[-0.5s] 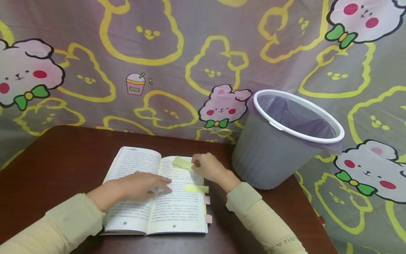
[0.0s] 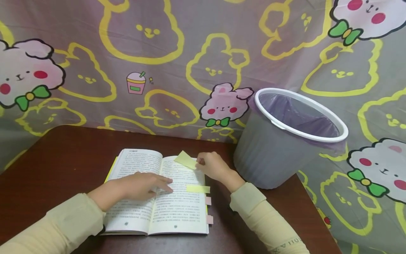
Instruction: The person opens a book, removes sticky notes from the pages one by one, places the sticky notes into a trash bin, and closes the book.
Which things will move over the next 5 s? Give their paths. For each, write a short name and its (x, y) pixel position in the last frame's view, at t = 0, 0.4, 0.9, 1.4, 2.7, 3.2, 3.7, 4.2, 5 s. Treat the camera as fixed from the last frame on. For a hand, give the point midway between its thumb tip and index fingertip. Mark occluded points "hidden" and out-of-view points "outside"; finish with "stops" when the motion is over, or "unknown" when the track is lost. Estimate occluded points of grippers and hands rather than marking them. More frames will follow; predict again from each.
yellow square sticky note: (186, 160) (187, 158) (190, 156) (193, 154) (204, 149) (204, 150) (214, 139) (291, 106) hidden
right hand: (196, 165) (197, 164) (200, 164) (202, 162) (213, 160) (214, 160) (227, 147) (303, 117) (303, 117)

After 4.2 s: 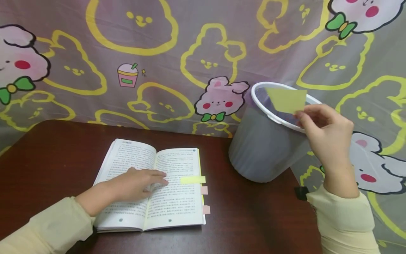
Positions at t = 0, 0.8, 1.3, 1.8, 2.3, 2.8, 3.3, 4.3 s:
left hand: (159, 189) (161, 193) (162, 197) (163, 204) stops
right hand: (299, 112) (299, 112) (211, 171) (200, 191) (202, 187) (201, 184) (202, 183) (208, 178)

